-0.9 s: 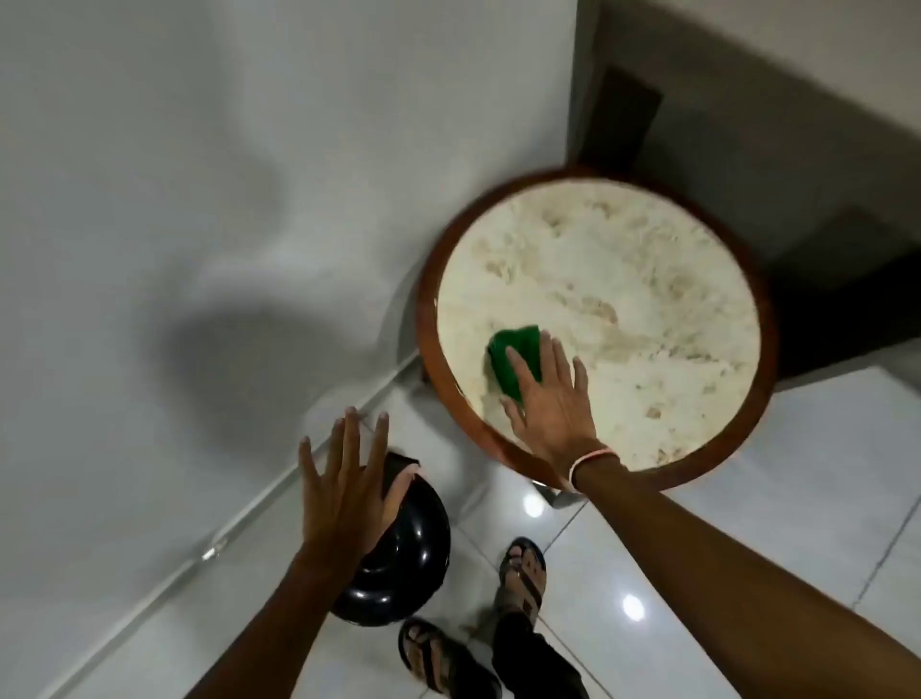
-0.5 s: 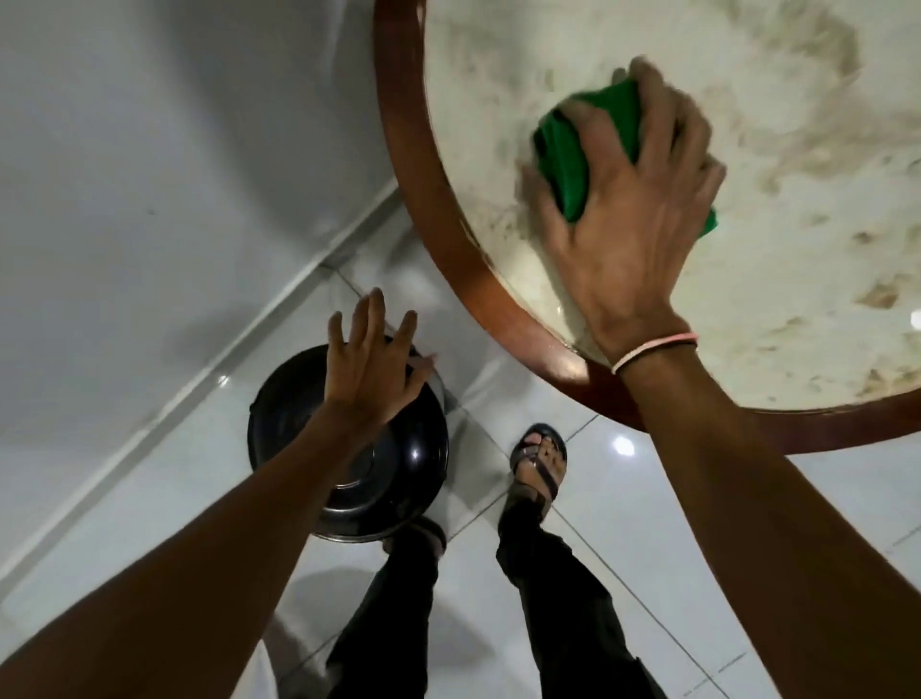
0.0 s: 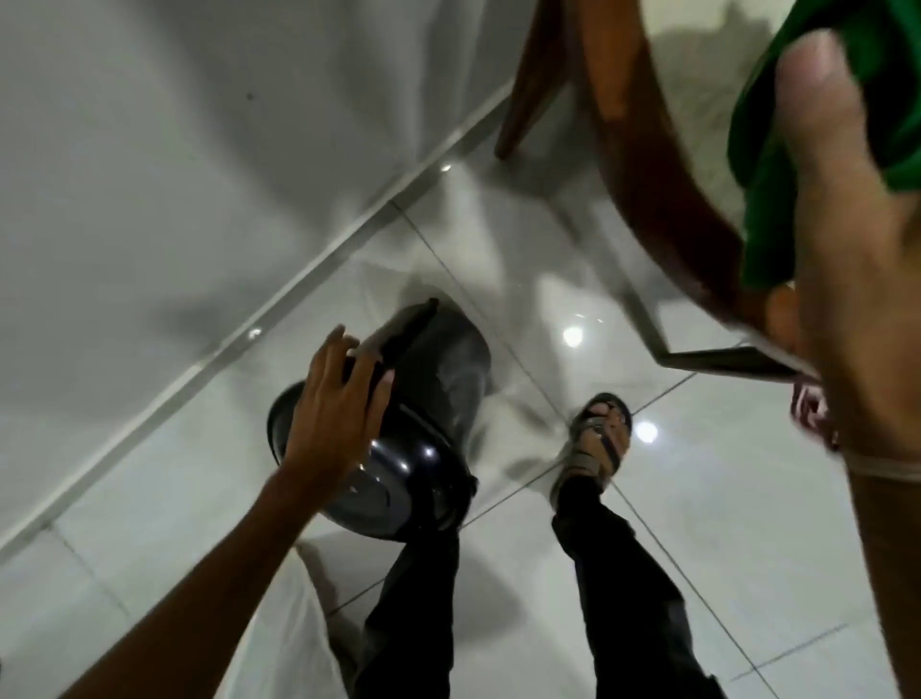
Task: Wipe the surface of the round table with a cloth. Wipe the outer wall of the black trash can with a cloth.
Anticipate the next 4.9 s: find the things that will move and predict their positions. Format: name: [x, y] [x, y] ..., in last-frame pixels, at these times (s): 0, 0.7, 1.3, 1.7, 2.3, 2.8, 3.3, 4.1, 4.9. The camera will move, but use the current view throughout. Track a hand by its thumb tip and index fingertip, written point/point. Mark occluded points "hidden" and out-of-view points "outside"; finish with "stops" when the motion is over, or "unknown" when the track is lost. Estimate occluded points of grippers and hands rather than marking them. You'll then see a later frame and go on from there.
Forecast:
green cloth: [820, 130] [404, 349] [363, 422] [409, 417] [458, 411] [408, 450] [402, 488] [419, 461] [453, 425]
black trash can: [396, 418] [355, 438] [352, 416] [358, 418] [366, 420] [387, 458] [386, 468] [387, 461] [394, 502]
left hand: [387, 375]/[374, 365] [273, 430]/[273, 389] [251, 414]/[266, 387] unknown
right hand: [728, 134]/[757, 69] [384, 342]/[394, 332] [345, 444]/[337, 419] unknown

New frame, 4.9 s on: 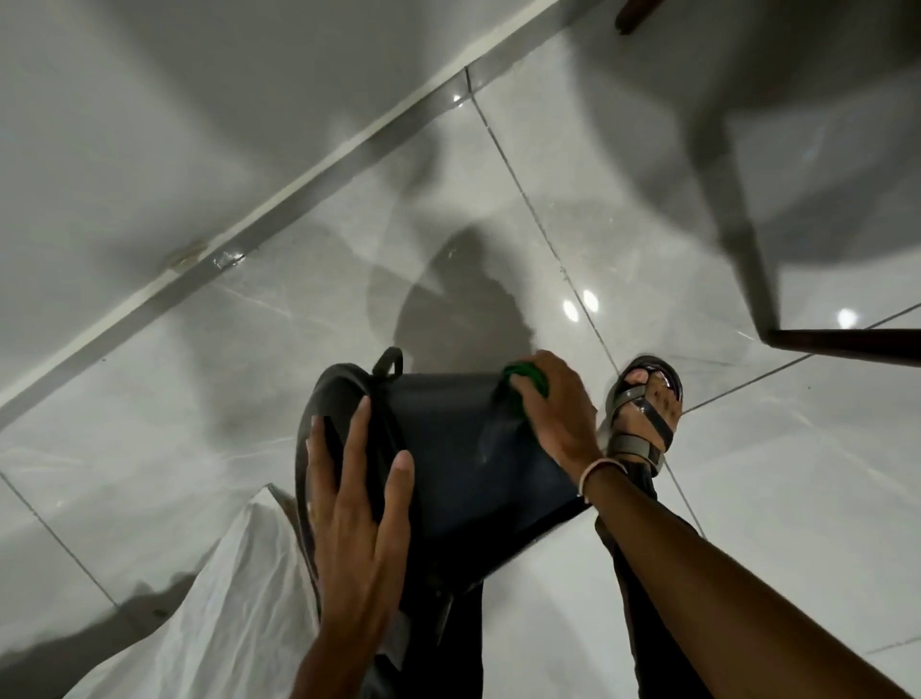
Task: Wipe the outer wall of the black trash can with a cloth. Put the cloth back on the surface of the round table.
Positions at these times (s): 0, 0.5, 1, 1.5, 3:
green cloth: [524, 386] [542, 387] [528, 376] [550, 388] hidden
black trash can: [446, 483] [451, 485] [462, 490] [468, 492] [474, 343]
left hand: [393, 454]/[359, 390] [377, 451]/[359, 392] [402, 465]/[396, 403] [413, 462]/[398, 397] [462, 142]/[422, 130]
right hand: [515, 377]/[515, 363] [540, 371]/[542, 358] [517, 354]/[519, 349] [540, 372]/[539, 365] unknown

